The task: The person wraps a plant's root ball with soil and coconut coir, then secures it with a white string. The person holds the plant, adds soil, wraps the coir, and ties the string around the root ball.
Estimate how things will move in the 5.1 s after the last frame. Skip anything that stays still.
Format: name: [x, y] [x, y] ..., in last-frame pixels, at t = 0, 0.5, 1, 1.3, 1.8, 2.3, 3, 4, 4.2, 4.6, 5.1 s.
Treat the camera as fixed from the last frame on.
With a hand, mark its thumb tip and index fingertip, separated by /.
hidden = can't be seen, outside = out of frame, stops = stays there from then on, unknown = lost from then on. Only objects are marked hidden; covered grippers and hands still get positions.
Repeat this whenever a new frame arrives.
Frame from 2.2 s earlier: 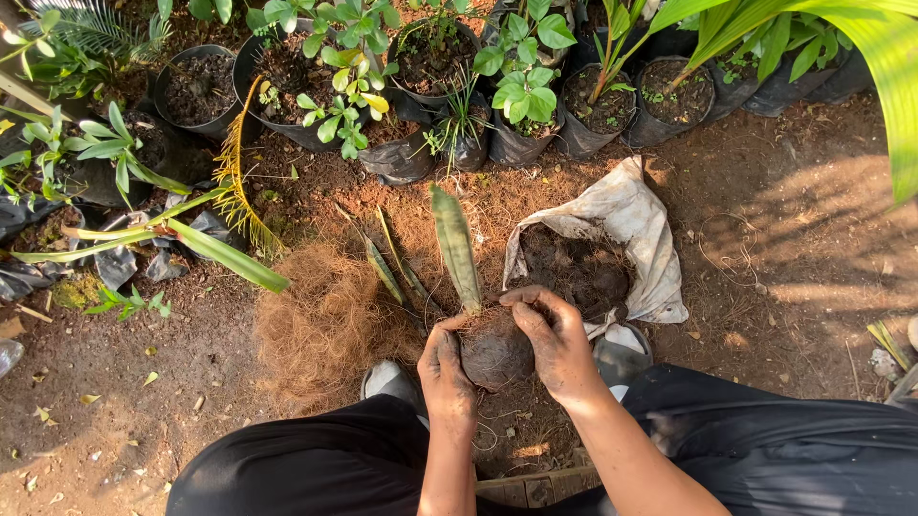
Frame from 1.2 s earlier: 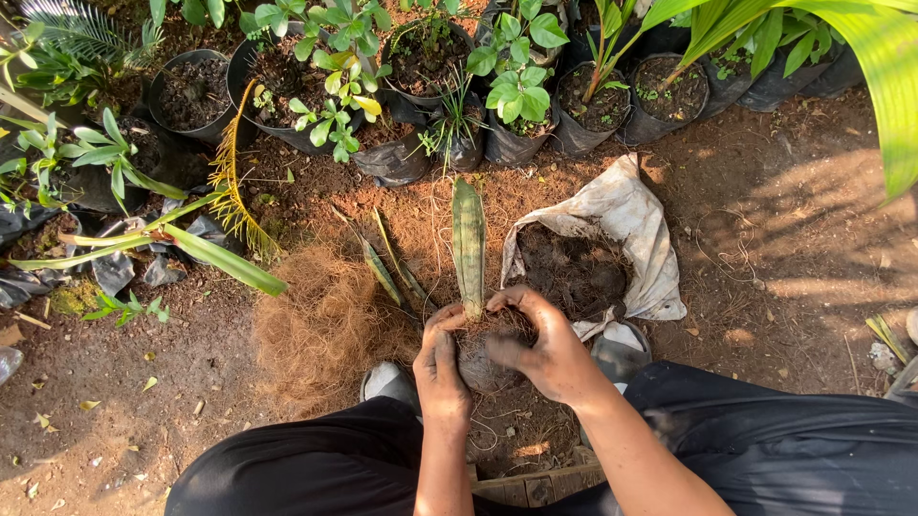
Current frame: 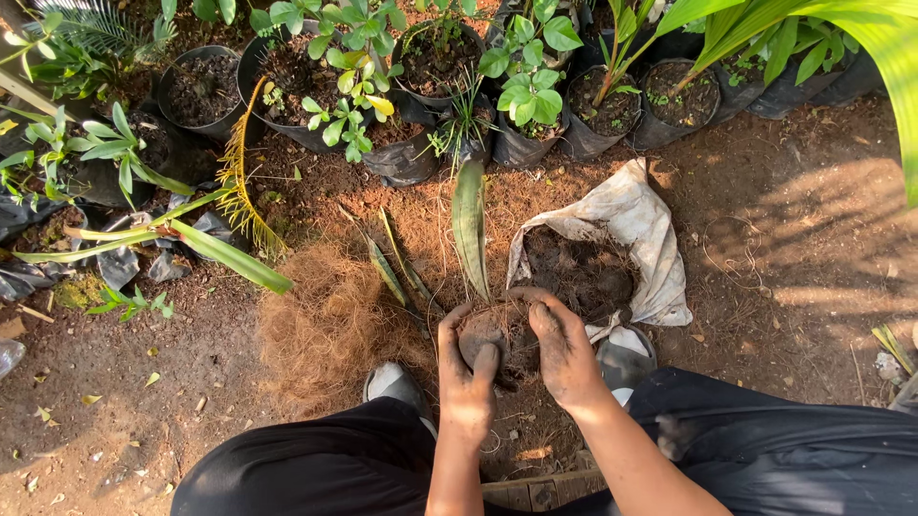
snake plant with soil root ball: [498, 341] [499, 339] [490, 330] [494, 328] [496, 325] [492, 330] [489, 336] [504, 365] [506, 365] [508, 366] [485, 351]
left hand: [492, 348]/[473, 308] [522, 368]/[476, 305] [500, 346]/[456, 302] [494, 359]/[456, 293] [500, 352]/[457, 310] [462, 341]/[446, 305] [457, 339]/[452, 305] [456, 327]/[480, 323] [456, 334]/[481, 337] [480, 341]/[492, 333] [420, 349]/[456, 328]
right hand: [535, 310]/[507, 295] [535, 305]/[512, 297] [504, 340]/[496, 292] [516, 321]/[507, 285] [504, 364]/[504, 277] [486, 381]/[493, 287] [511, 352]/[507, 301] [538, 346]/[515, 339] [540, 347]/[519, 338] [519, 345]/[515, 334] [515, 378]/[484, 309]

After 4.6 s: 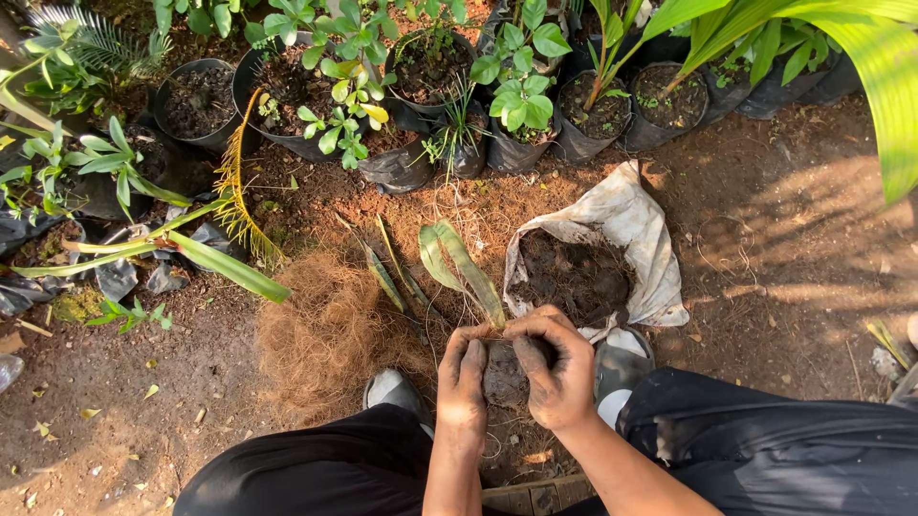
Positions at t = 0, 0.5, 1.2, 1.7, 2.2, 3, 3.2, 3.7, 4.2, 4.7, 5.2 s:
snake plant with soil root ball: [506, 367] [483, 353] [489, 340] [491, 341] [495, 339] [495, 336] [503, 338] [495, 338] [500, 338] [493, 336] [509, 332]
left hand: [479, 343]/[491, 336] [420, 352]/[456, 331] [472, 349]/[460, 316] [502, 362]/[466, 315] [513, 369]/[479, 312] [446, 343]/[458, 307] [483, 340]/[466, 298] [486, 352]/[466, 304] [509, 376]/[464, 308] [466, 352]/[452, 310] [523, 373]/[477, 308]
right hand: [517, 345]/[513, 335] [513, 377]/[482, 311] [496, 361]/[492, 303] [504, 363]/[490, 303] [523, 315]/[509, 301] [519, 326]/[506, 292] [540, 309]/[520, 288] [512, 336]/[502, 294] [529, 368]/[501, 291] [503, 365]/[498, 294] [526, 335]/[522, 291]

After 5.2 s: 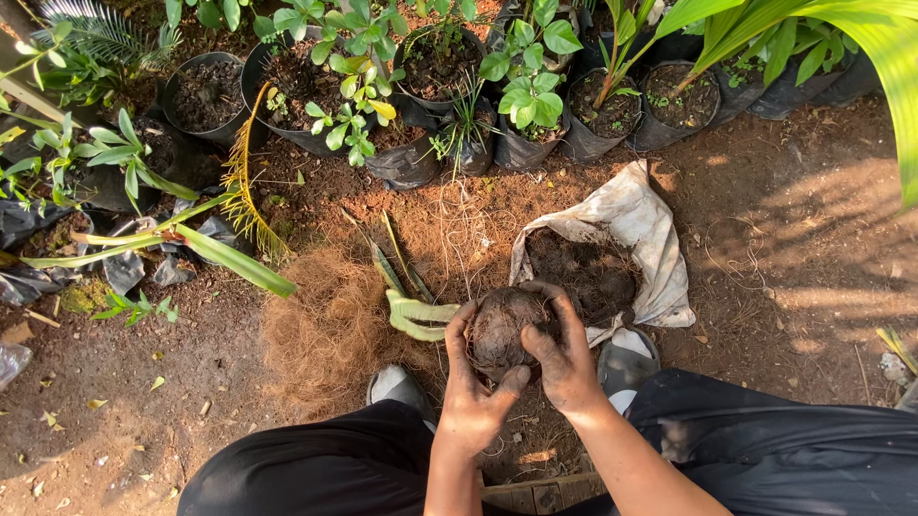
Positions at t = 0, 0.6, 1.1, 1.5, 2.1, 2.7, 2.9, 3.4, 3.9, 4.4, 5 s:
snake plant with soil root ball: [511, 331] [505, 333] [489, 335] [491, 340] [494, 345] [495, 348] [500, 347] [505, 339] [514, 336] [514, 331] [504, 338]
left hand: [524, 372]/[479, 306] [441, 358]/[433, 315] [456, 336]/[459, 315] [473, 338]/[465, 320] [459, 337]/[462, 320] [512, 362]/[472, 317] [507, 368]/[473, 321] [505, 363]/[470, 306] [529, 385]/[475, 304] [522, 373]/[476, 306] [518, 367]/[473, 312]
right hand: [528, 334]/[524, 289] [559, 334]/[540, 296] [494, 383]/[506, 290] [494, 358]/[490, 303] [485, 380]/[483, 309] [523, 323]/[513, 306] [538, 304]/[526, 306] [546, 301]/[517, 289] [511, 348]/[524, 283] [529, 333]/[522, 287] [524, 328]/[510, 289]

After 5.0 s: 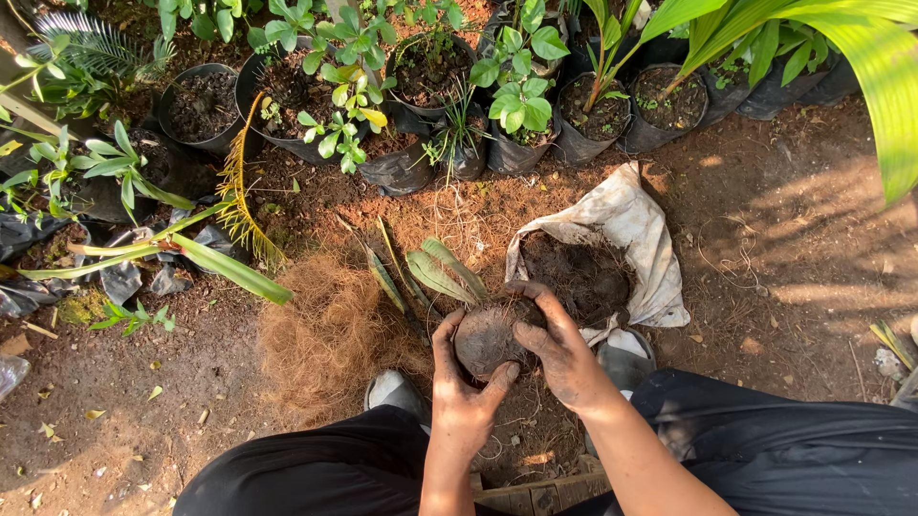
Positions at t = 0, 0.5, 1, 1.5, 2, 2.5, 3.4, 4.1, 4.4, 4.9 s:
snake plant with soil root ball: [498, 338] [477, 342] [484, 342] [482, 351] [486, 349] [486, 349] [498, 348] [484, 346] stops
left hand: [513, 367]/[468, 313] [481, 363]/[446, 313] [490, 365]/[458, 314] [465, 347]/[450, 330] [445, 349]/[453, 331] [445, 345]/[459, 329] [463, 335]/[460, 308] [432, 355]/[446, 333] [452, 346]/[456, 314] [444, 339]/[457, 315]
right hand: [517, 328]/[503, 290] [486, 389]/[476, 311] [513, 349]/[495, 304] [500, 336]/[495, 312] [479, 368]/[480, 315] [478, 369]/[489, 314] [525, 318]/[510, 295] [504, 328]/[493, 307] [544, 314]/[527, 302] [486, 340]/[495, 309]

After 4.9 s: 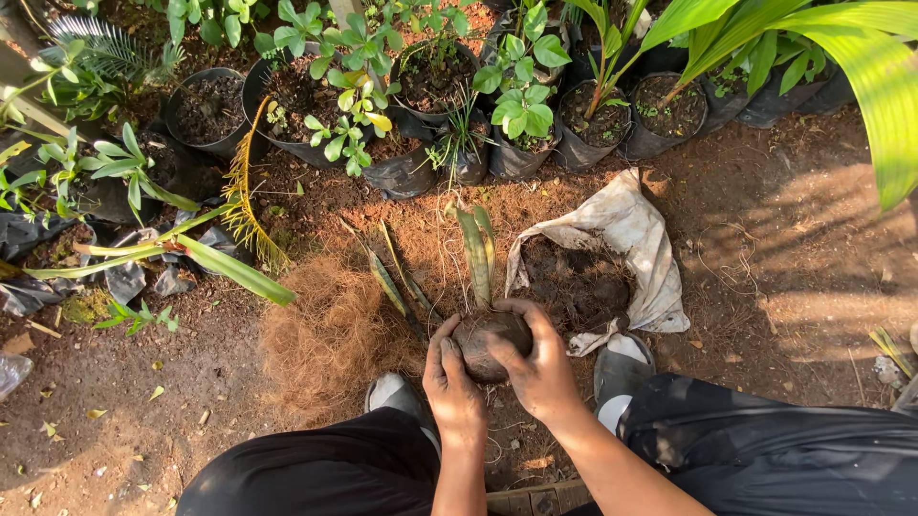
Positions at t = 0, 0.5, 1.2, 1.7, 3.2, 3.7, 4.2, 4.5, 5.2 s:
snake plant with soil root ball: [491, 344] [510, 345] [484, 359] [495, 358] [492, 358] [500, 351] [472, 351] [486, 362] [463, 355]
dark clump of moist soil: hidden hidden hidden [560, 273] [530, 295] [531, 292] [502, 284] [518, 291] [509, 296]
left hand: [446, 340]/[459, 316] [452, 340]/[481, 312] [427, 338]/[459, 315] [444, 340]/[469, 320] [444, 326]/[484, 308] [453, 327]/[490, 309] [422, 335]/[459, 312] [434, 327]/[473, 312] [411, 323]/[442, 311]
right hand: [487, 341]/[497, 311] [555, 313]/[524, 302] [511, 328]/[513, 318] [545, 284]/[572, 261] [554, 285]/[552, 269] [521, 302]/[531, 276] [527, 311]/[529, 276] [528, 314]/[529, 289] [540, 321]/[538, 311]

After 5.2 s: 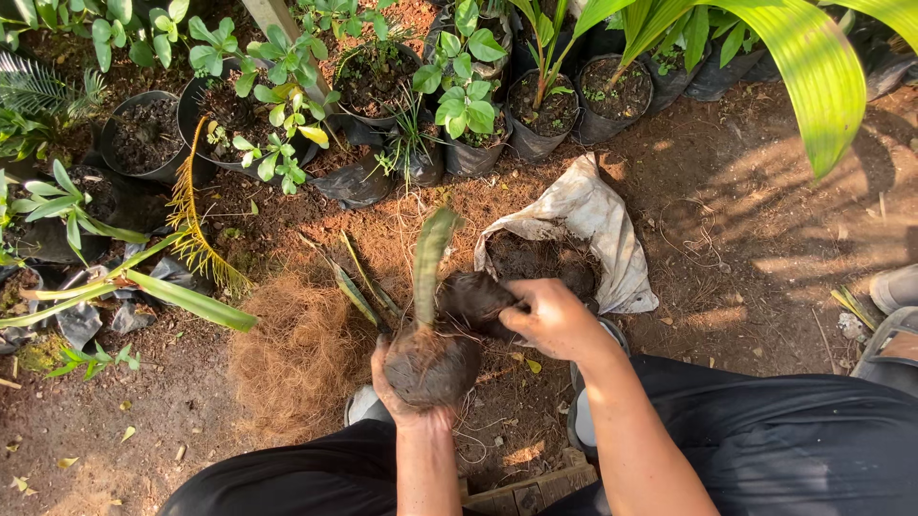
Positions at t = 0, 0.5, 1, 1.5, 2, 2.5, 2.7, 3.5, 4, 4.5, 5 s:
snake plant with soil root ball: [432, 365] [436, 379] [455, 373] [450, 376] [463, 375] [453, 382] [445, 370] [431, 369] [444, 370] [438, 369] [444, 373]
dark clump of moist soil: [475, 300] [469, 292] [486, 298] [497, 302] [494, 302] [514, 306] [483, 300] [473, 312] [486, 310] [489, 288] [489, 305]
left hand: [376, 340]/[407, 323] [390, 350]/[428, 330] [408, 347]/[443, 323] [403, 342]/[448, 322] [416, 337]/[455, 321] [406, 335]/[445, 320] [395, 341]/[430, 321] [379, 341]/[404, 324] [390, 338]/[433, 316] [384, 346]/[426, 319] [394, 341]/[428, 324]
right hand: [507, 322]/[506, 311] [479, 323]/[474, 301] [487, 324]/[504, 313] [497, 333]/[496, 279] [492, 323]/[502, 275] [522, 304]/[519, 277] [493, 327]/[499, 275] [480, 332]/[484, 291] [496, 329]/[493, 282] [482, 309]/[484, 278] [491, 333]/[489, 321]

